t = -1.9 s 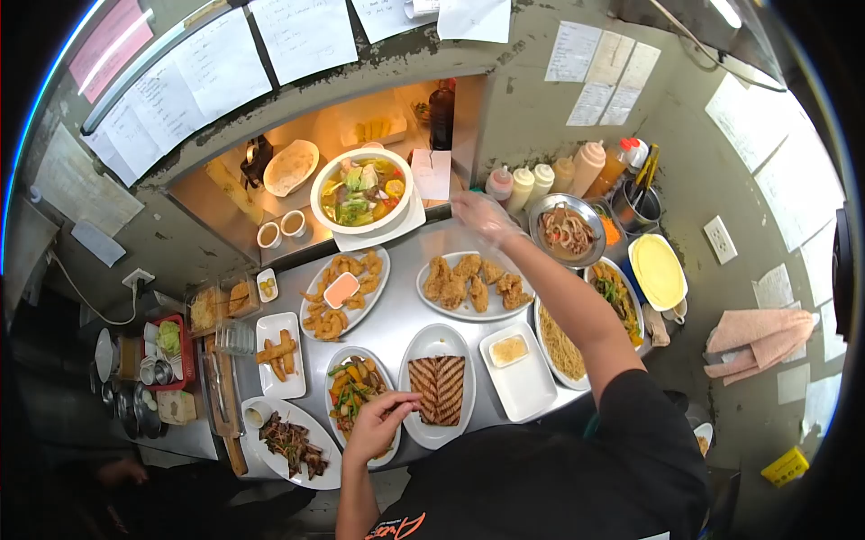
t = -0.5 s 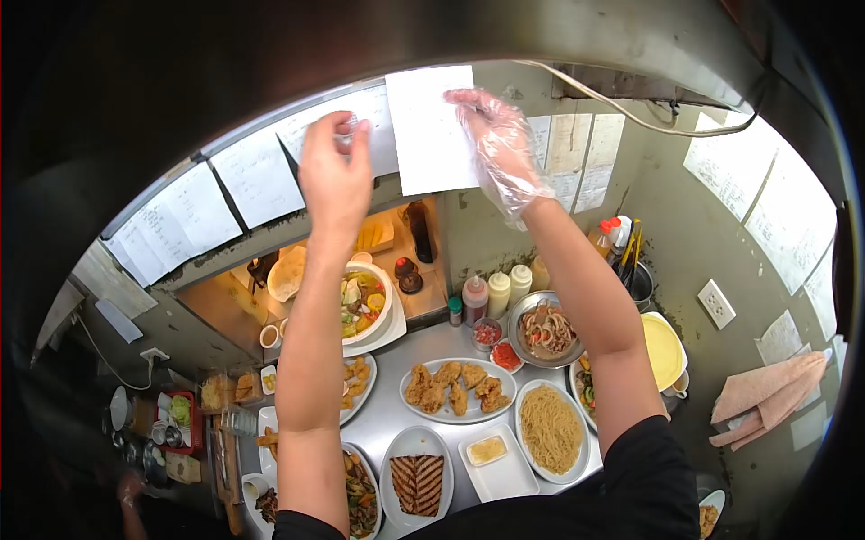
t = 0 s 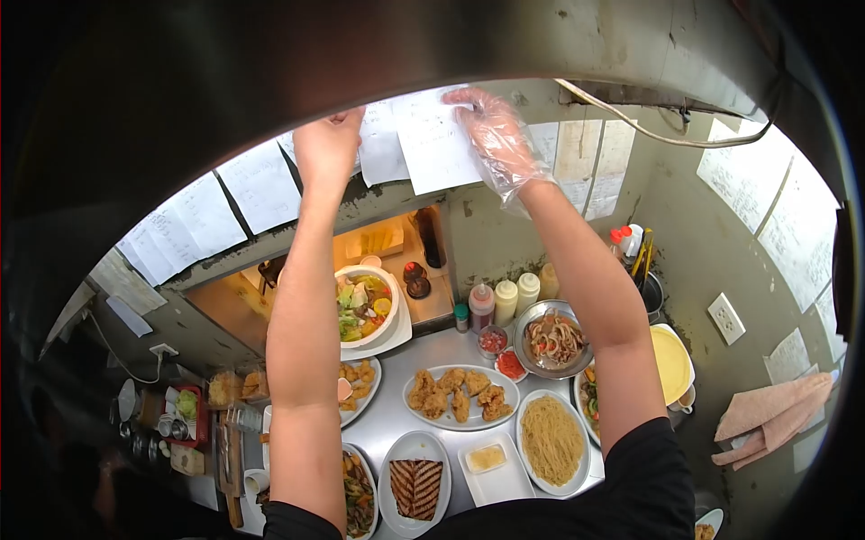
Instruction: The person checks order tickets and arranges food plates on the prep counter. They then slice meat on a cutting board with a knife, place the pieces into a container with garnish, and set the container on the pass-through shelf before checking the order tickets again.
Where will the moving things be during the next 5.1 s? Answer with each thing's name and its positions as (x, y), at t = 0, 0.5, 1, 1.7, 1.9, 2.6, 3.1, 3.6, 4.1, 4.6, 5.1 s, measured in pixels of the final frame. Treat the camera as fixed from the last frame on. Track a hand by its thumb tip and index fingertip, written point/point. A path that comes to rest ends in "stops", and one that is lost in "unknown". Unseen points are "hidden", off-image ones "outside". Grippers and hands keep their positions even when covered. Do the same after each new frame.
white paper order ticket: (437, 140) (444, 145) (440, 141) (446, 121) stops
left hand: (363, 105)/(356, 125) (381, 117)/(373, 116) (395, 100)/(392, 111) (492, 359)/(487, 347) (486, 450)/(489, 461) (388, 511)/(393, 497) (286, 481)/(292, 473) (226, 415)/(232, 408) (334, 477)/(380, 484) (361, 526)/(385, 507) (242, 437)/(251, 427)
right hand: (458, 111)/(448, 101) (473, 105)/(444, 92) (466, 97)/(450, 88) (499, 149)/(492, 130) (481, 355)/(469, 369) (419, 491)/(417, 487) (333, 509)/(333, 505) (311, 498)/(314, 492) (334, 525)/(336, 520) outside/(361, 536) (340, 520)/(337, 516)

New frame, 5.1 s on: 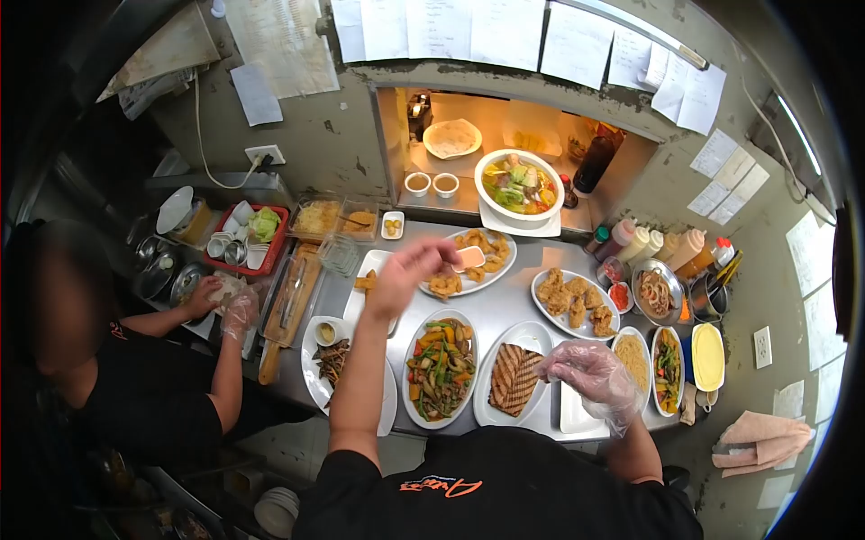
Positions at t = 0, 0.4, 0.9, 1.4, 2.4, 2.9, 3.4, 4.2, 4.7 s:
left hand: (437, 256)/(451, 248) (418, 151)/(427, 124) (564, 393)/(571, 363) (446, 513)/(446, 514) (395, 472)/(396, 470) (433, 445)/(424, 445) (433, 336)/(427, 336) (414, 191)/(414, 172) (419, 190)/(414, 182)
right hand: (553, 373)/(544, 369) (542, 397)/(539, 395) (536, 405)/(530, 404) (529, 449)/(542, 449) (516, 458)/(501, 459) (604, 383)/(595, 399) (572, 373)/(562, 374) (490, 264)/(483, 236) (441, 191)/(443, 190)

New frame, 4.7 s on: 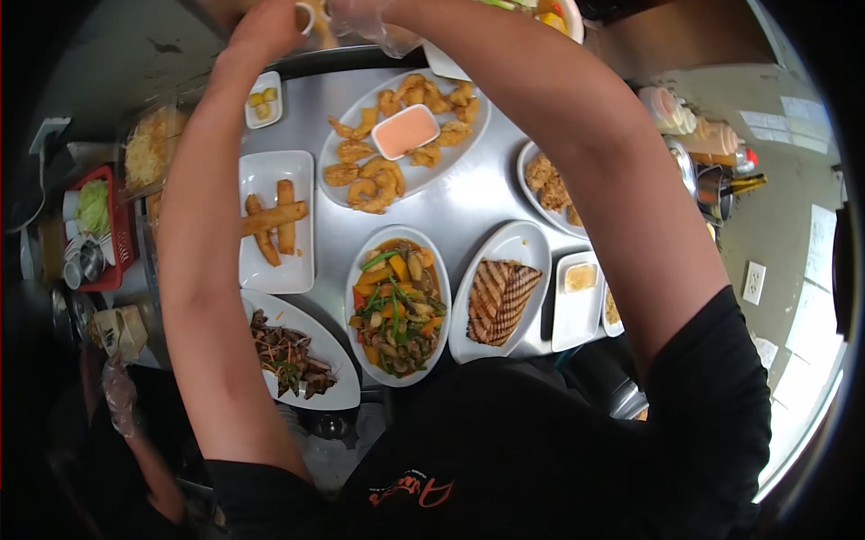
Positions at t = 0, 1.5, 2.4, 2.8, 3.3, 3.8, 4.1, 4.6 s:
small white cup of brown sauce: (300, 18) (501, 200) (491, 200) stops
small white cup of brown sauce: (333, 11) (542, 161) hidden hidden (551, 169) stops
oval plate of fried shrimp with pink dip: (404, 136) (404, 136) (404, 136) (406, 144) (346, 158) (328, 42) (339, 22) (342, 19)
left hand: (294, 29)/(284, 18) (502, 228)/(508, 177) (320, 142)/(317, 136) (332, 160)/(323, 162) (271, 211)/(273, 206) (269, 87)/(268, 90) (273, 64)/(275, 68) (288, 83)/(305, 78)
right hand: (341, 21)/(344, 17) (551, 178)/(544, 145) (526, 132)/(523, 110) (478, 110)/(478, 114) (428, 87)/(408, 89) (487, 239)/(455, 216) (553, 323)/(527, 308) (547, 383)/(519, 365)

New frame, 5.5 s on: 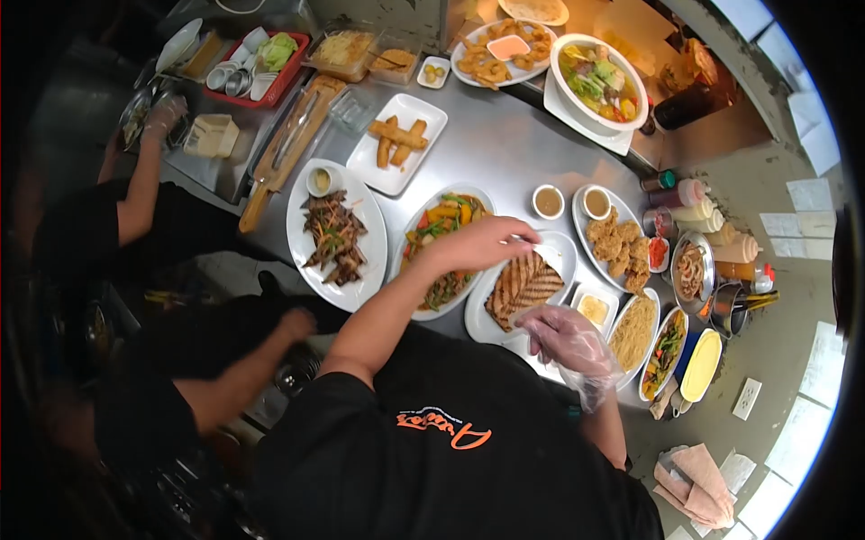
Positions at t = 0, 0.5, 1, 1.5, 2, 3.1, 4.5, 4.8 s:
oval plate of grilled ribs: (335, 234) (335, 234) (326, 238) (323, 217) (473, 148) (501, 131) (523, 136) (523, 136)
left hand: (522, 237)/(527, 227) (315, 310)/(320, 310) (313, 304)/(312, 297) (261, 278)/(266, 267) (395, 150)/(402, 150) (441, 106)/(442, 105) (572, 184)/(566, 183) (565, 186)/(569, 186)
right hand: (531, 324)/(525, 324) (487, 236)/(475, 228) (361, 208)/(365, 210) (378, 223)/(380, 224) (547, 271)/(537, 262) (608, 320)/(594, 304) (631, 296)/(623, 292) (623, 282)/(616, 282)

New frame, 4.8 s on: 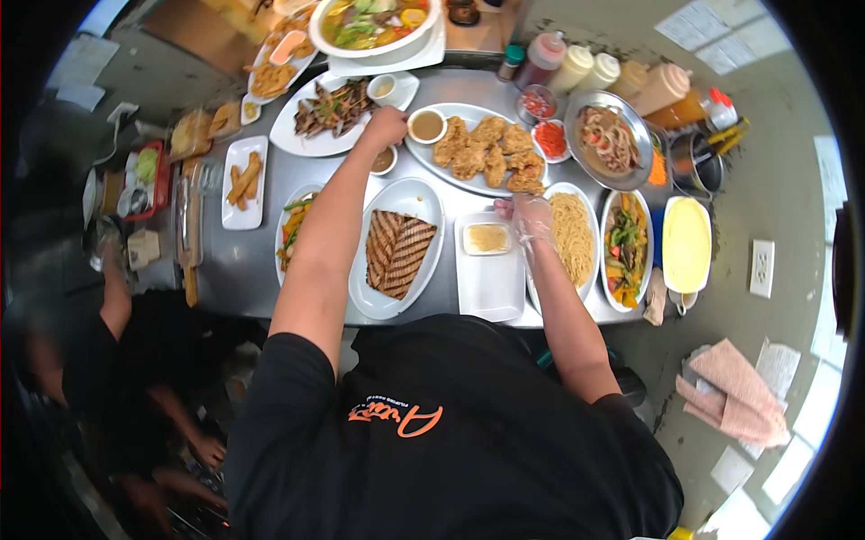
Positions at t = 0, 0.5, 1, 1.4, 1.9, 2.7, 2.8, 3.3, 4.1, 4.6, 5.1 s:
small white cup of brown sauce: (427, 126) (394, 141) (231, 283) (218, 329) (213, 300) stops
oval plate of fried chicken: (478, 150) (451, 152) (279, 245) (250, 292) (252, 275) (237, 278) stops
steel bowl of meat and onion salad: (608, 140) (608, 140) (608, 140) (608, 140) (608, 140) (580, 145) (552, 144) (458, 138) (455, 121) stops
squeeze bottle of caramel-colored sauce: (629, 80) (629, 80) (629, 80) (629, 80) (629, 80) (629, 80) (629, 80) (629, 80) (626, 76) (676, 91) (354, 253)
left hand: (403, 129)/(411, 126) (371, 148)/(378, 139) (234, 289)/(234, 278) (223, 334)/(222, 327) (209, 306)/(212, 303) (444, 168)/(446, 157) (432, 156)/(434, 144) (395, 184)/(401, 166) (561, 369)/(567, 351) (469, 321)/(463, 292) (382, 253)/(337, 207)
right hand: (514, 191)/(509, 195) (505, 184)/(502, 188) (322, 244)/(331, 246) (277, 288)/(283, 286) (269, 312)/(278, 317) (601, 194)/(595, 202) (587, 192)/(579, 201) (505, 174)/(510, 178) (619, 77)/(629, 75) (654, 83)/(682, 70) (412, 246)/(388, 197)

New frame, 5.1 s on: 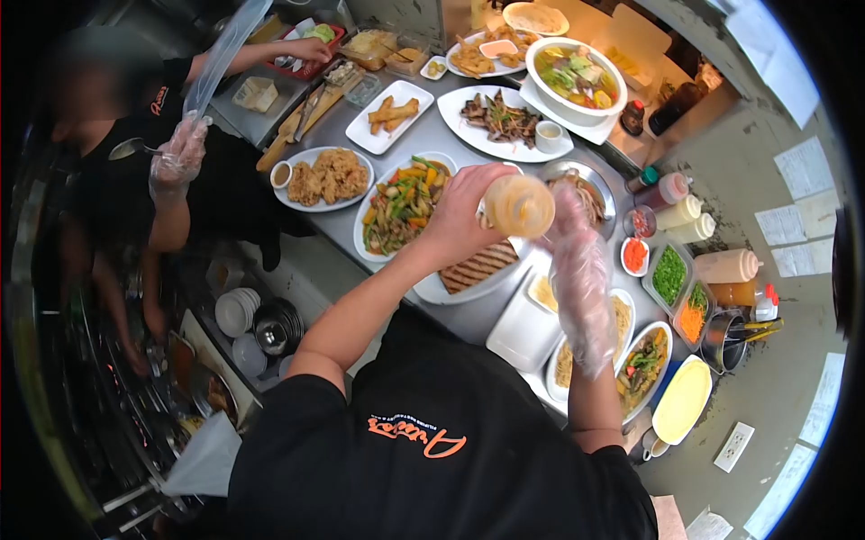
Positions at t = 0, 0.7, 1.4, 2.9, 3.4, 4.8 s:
squeeze bottle of caramel-colored sauce: (519, 207) (400, 51) (369, 52) (364, 53) (376, 55) (347, 63)
rectangular white plate of spring rolls: (391, 116) (388, 113) (385, 114) (372, 107) stops
left hand: (514, 230)/(521, 172) (379, 141)/(379, 143) (384, 139)/(386, 140) (332, 116)/(334, 120) (316, 116)/(318, 119) (298, 120)/(300, 124)
right hand: (570, 228)/(553, 194) (407, 34)/(418, 30) (361, 39)/(381, 23) (357, 39)/(371, 23) (368, 42)/(384, 29) (335, 50)/(354, 30)

